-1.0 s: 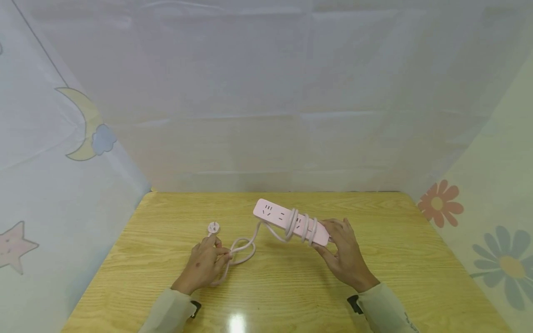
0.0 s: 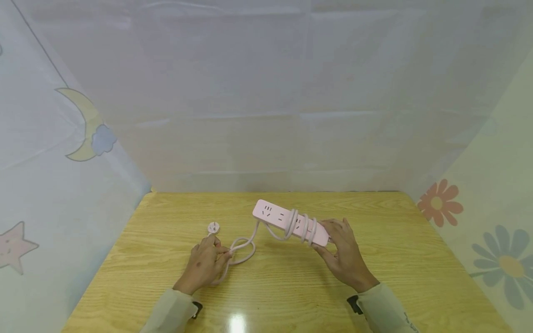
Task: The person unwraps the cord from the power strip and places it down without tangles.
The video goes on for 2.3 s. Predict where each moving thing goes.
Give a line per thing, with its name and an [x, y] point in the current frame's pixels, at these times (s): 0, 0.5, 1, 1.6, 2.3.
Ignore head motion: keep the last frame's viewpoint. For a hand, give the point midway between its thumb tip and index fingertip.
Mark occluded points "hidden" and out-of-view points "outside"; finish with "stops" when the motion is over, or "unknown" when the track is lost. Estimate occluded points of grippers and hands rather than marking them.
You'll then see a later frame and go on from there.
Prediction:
left hand: [235, 256] [235, 255] [236, 252] [238, 246] [237, 238]

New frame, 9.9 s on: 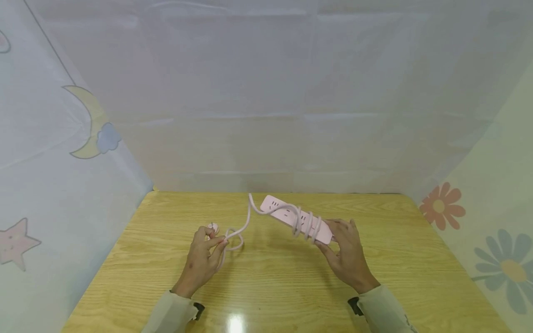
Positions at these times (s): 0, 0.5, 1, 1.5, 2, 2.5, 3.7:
pink power strip with cord: [297, 219] [298, 217] [301, 215] [303, 213] stops
left hand: [232, 243] [231, 244] [230, 245] [230, 247] [229, 249] [230, 250] [240, 253]
right hand: [324, 234] [325, 231] [327, 230] [329, 227] [331, 227] [332, 224] [331, 229]

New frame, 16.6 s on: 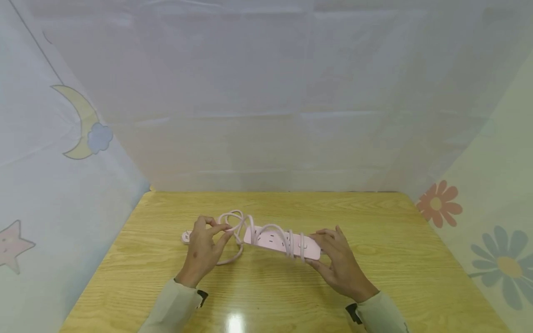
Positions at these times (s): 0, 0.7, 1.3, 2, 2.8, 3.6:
pink power strip with cord: [281, 242] [281, 244] [281, 245] [283, 239] [287, 232] [288, 232]
left hand: [236, 232] [248, 239] [257, 252] [256, 256] [258, 266] [257, 267]

